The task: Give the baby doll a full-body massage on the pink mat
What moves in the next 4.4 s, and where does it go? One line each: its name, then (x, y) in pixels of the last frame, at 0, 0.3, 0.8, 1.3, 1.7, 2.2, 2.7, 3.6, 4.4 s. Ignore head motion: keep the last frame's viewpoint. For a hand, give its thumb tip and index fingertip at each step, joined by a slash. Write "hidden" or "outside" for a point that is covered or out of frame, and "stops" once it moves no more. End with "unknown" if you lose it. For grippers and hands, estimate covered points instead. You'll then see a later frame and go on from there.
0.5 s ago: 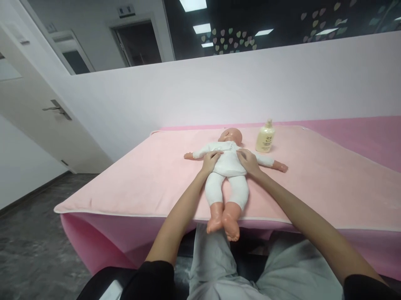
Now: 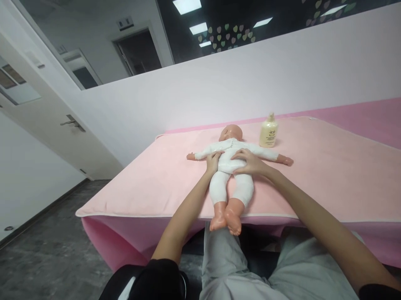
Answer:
left hand: (220, 153)/(225, 153) (221, 153)/(225, 153) (232, 162)/(233, 152) (230, 159)/(230, 157) (231, 156)/(232, 156) (228, 150)/(231, 145) (227, 154)/(230, 152) (227, 151)/(232, 149) (230, 146)/(232, 145)
right hand: (234, 173)/(230, 161) (237, 167)/(236, 162) (239, 166)/(238, 162) (238, 156)/(233, 151) (237, 157)/(235, 153) (239, 156)/(237, 154) (238, 156)/(234, 153) (235, 149)/(235, 148) (236, 149)/(235, 148)

